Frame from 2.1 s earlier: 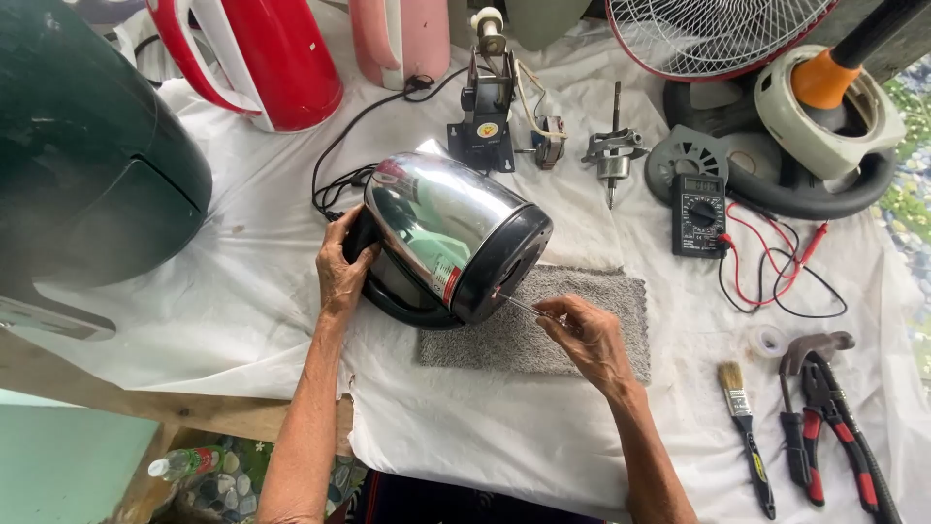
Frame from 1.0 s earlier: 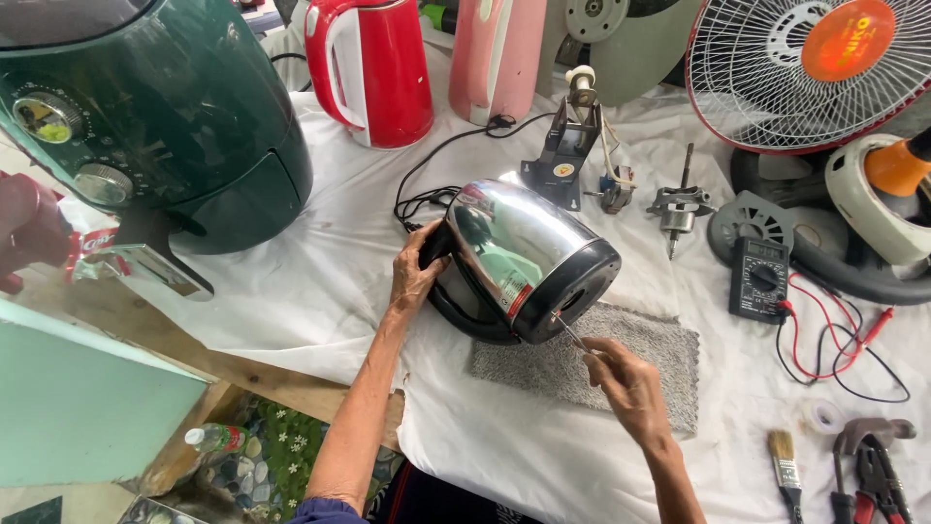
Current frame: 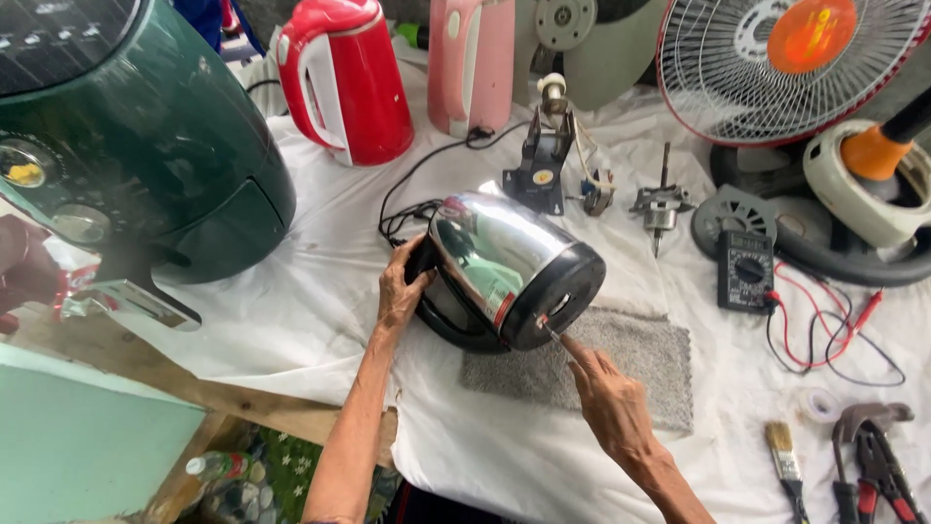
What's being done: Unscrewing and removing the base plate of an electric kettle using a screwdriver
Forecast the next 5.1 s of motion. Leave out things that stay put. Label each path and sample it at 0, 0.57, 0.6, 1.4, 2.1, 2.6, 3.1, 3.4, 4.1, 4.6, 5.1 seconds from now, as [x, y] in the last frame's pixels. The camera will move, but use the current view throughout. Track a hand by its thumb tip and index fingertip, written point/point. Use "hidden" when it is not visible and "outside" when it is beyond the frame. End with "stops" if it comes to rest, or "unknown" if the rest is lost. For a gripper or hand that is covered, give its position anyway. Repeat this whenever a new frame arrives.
thin screwdriver: [561, 342] [570, 353] [569, 354] [575, 348] [572, 352] [570, 351] [573, 353] [566, 344] [574, 352] [579, 348] [583, 341]
right hand: [572, 367]/[563, 333] [577, 362]/[563, 343] [576, 363]/[564, 342] [577, 364]/[574, 343] [575, 368]/[570, 348] [578, 363]/[567, 354] [586, 361]/[570, 347] [582, 364]/[569, 343] [573, 362]/[572, 348] [586, 354]/[577, 338] [593, 354]/[583, 343]

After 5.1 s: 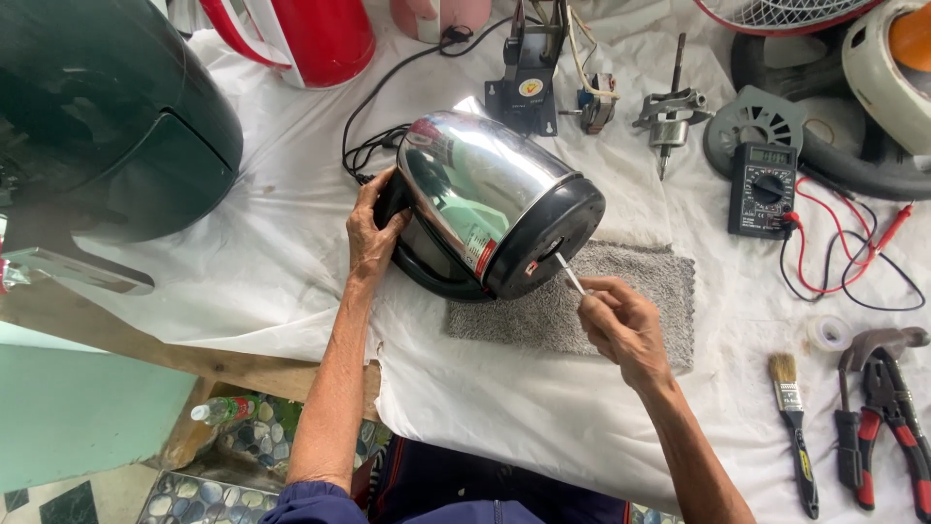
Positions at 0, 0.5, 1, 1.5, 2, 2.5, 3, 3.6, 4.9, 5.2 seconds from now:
stainless steel electric kettle: [476, 198] [477, 195] [476, 197] [477, 195] [478, 195] [477, 196] [478, 197] [478, 197] [459, 194] [452, 191]
round black kettle base plate: [550, 239] [550, 239] [550, 240] [552, 239] [552, 239] [553, 240] [562, 255] [566, 267] [765, 291] [863, 278]
thin screwdriver: [576, 284] [563, 294] [563, 295] [564, 294] [562, 298] [577, 307] [622, 309] [632, 258] [889, 347] outside
right hand: [587, 299]/[576, 286] [568, 304]/[561, 291] [567, 305]/[560, 293] [569, 305]/[560, 293] [579, 307]/[553, 299] [567, 315]/[566, 288] [604, 292]/[606, 280] [598, 255]/[602, 208] [835, 340]/[859, 319] outside

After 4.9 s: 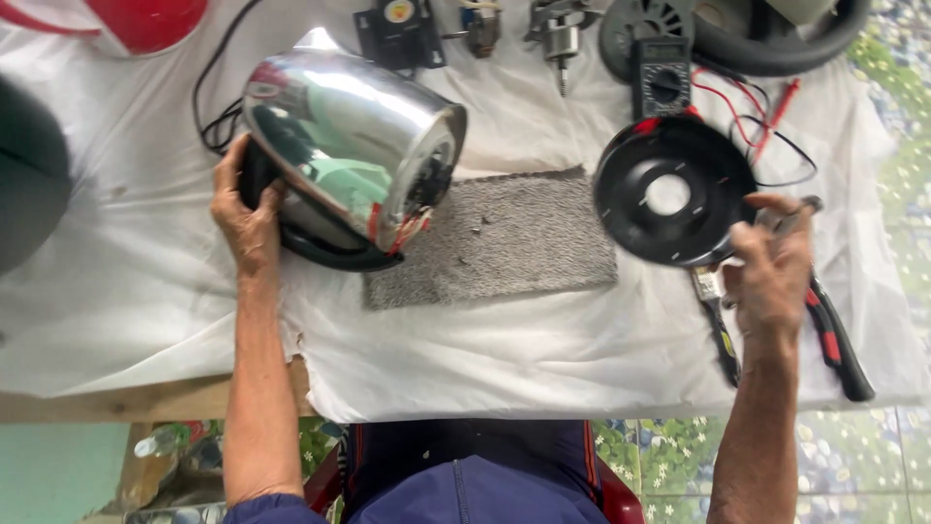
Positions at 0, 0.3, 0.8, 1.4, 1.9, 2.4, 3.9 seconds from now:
stainless steel electric kettle: [346, 153] [336, 151] [346, 153] [350, 148] [359, 150] [360, 149] [362, 120]
round black kettle base plate: [673, 192] [756, 160] [605, 179] stops
thin screwdriver: [783, 223] [879, 218] [644, 177] [474, 135] [499, 189] [499, 191] [471, 174]
left hand: [282, 176]/[243, 137] [282, 179]/[241, 136] [278, 181]/[238, 138] [280, 176]/[236, 137] [267, 172]/[232, 152] [269, 174]/[242, 156] [301, 194]/[247, 147]
right hand: [737, 227]/[755, 202] [820, 212]/[848, 186] [619, 195]/[619, 190] [445, 135]/[441, 134] [509, 203]/[502, 154] [512, 209]/[498, 167] [452, 195]/[456, 178]

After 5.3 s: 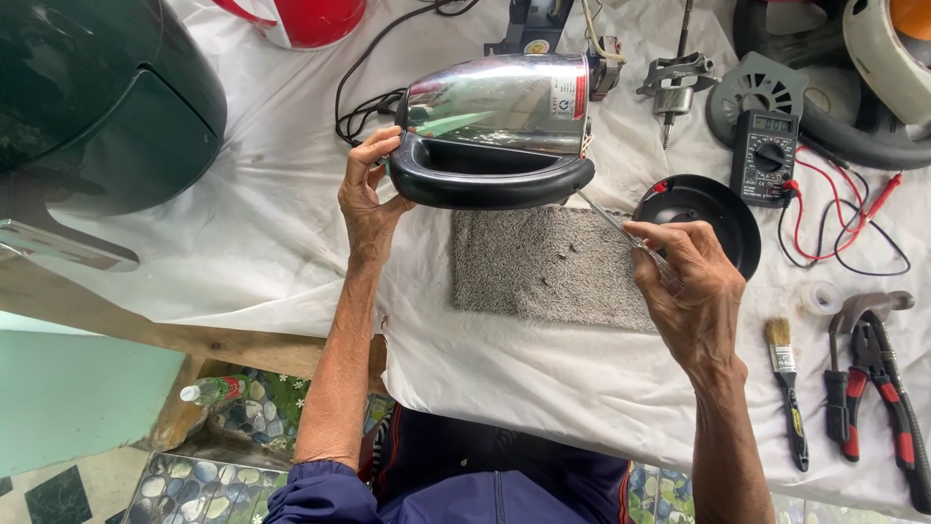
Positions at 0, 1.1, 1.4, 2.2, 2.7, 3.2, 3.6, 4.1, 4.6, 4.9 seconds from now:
stainless steel electric kettle: [495, 127] [495, 129] [498, 129] [516, 135] [520, 168] [497, 171] [484, 165] [468, 163] [452, 147] [452, 148]
thin screwdriver: [631, 237] [616, 233] [613, 231] [656, 216] [616, 276] [598, 284] [595, 272] [576, 258] [563, 249] [562, 250]
left hand: [437, 183]/[401, 138] [437, 186]/[402, 141] [443, 186]/[407, 146] [532, 242]/[539, 204] [538, 294]/[529, 265] [521, 278]/[511, 265] [516, 270]/[502, 258] [512, 262]/[490, 258] [503, 253]/[479, 250] [503, 253]/[480, 247]
right hand: [639, 248]/[629, 224] [631, 249]/[620, 224] [631, 255]/[615, 228] [654, 227]/[647, 203] [629, 287]/[610, 273] [603, 296]/[585, 285] [591, 278]/[591, 261] [581, 272]/[567, 254] [568, 267]/[560, 239] [566, 267]/[558, 236]

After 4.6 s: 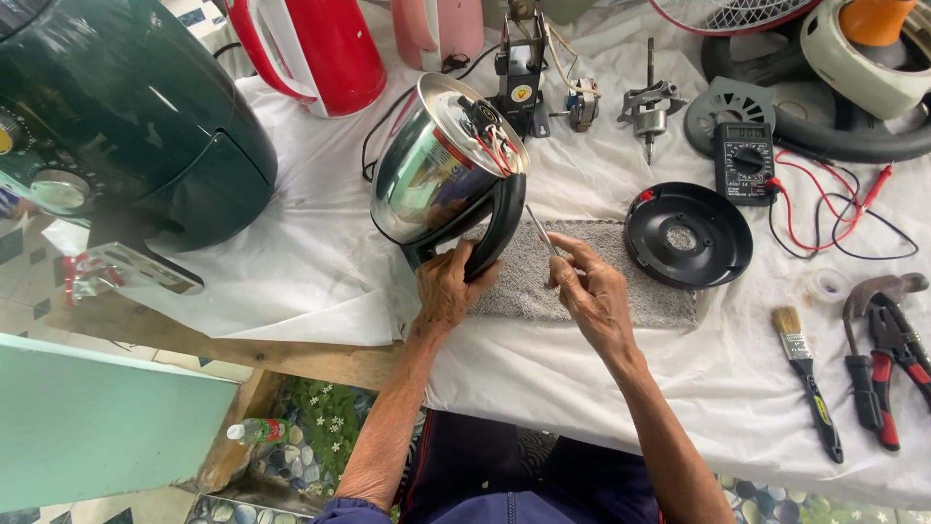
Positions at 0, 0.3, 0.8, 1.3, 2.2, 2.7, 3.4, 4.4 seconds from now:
stainless steel electric kettle: [448, 167] [448, 168] [444, 167] [442, 167] [460, 178] [470, 179] [466, 176] [463, 175]
thin screwdriver: [550, 243] [548, 243] [543, 244] [540, 241] [565, 255] [576, 248] [572, 246] [580, 265]
left hand: [499, 253]/[479, 254] [499, 254]/[479, 251] [498, 255]/[476, 248] [497, 254]/[477, 248] [512, 265]/[493, 257] [523, 267]/[502, 262] [519, 263]/[500, 257] [515, 262]/[497, 257]
right hand: [555, 258]/[547, 236] [552, 257]/[543, 232] [548, 254]/[537, 232] [548, 247]/[532, 229] [573, 259]/[550, 252] [576, 258]/[563, 249] [572, 259]/[566, 232] [583, 255]/[564, 228]

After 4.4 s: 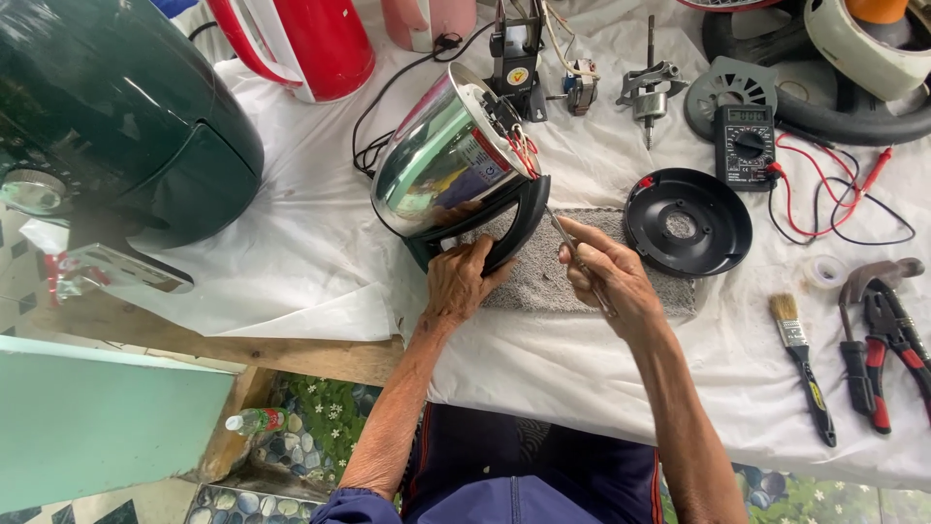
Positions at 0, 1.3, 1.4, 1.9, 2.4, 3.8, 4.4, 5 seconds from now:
stainless steel electric kettle: [457, 166] [453, 165] [451, 163] [451, 161] [448, 160] [441, 160] [438, 158] [459, 149]
thin screwdriver: [577, 258] [567, 251] [568, 254] [565, 250] [560, 244] [545, 240] [542, 236] [594, 216]
left hand: [511, 255]/[493, 250] [509, 257]/[489, 253] [508, 254]/[487, 253] [510, 252]/[485, 255] [506, 251]/[487, 249] [503, 247]/[478, 252] [498, 245]/[475, 249] [479, 218]/[464, 205]
right hand: [581, 248]/[561, 220] [572, 253]/[557, 219] [572, 252]/[559, 214] [567, 249]/[554, 220] [566, 246]/[555, 216] [552, 250]/[540, 217] [552, 243]/[538, 211] [592, 225]/[593, 201]

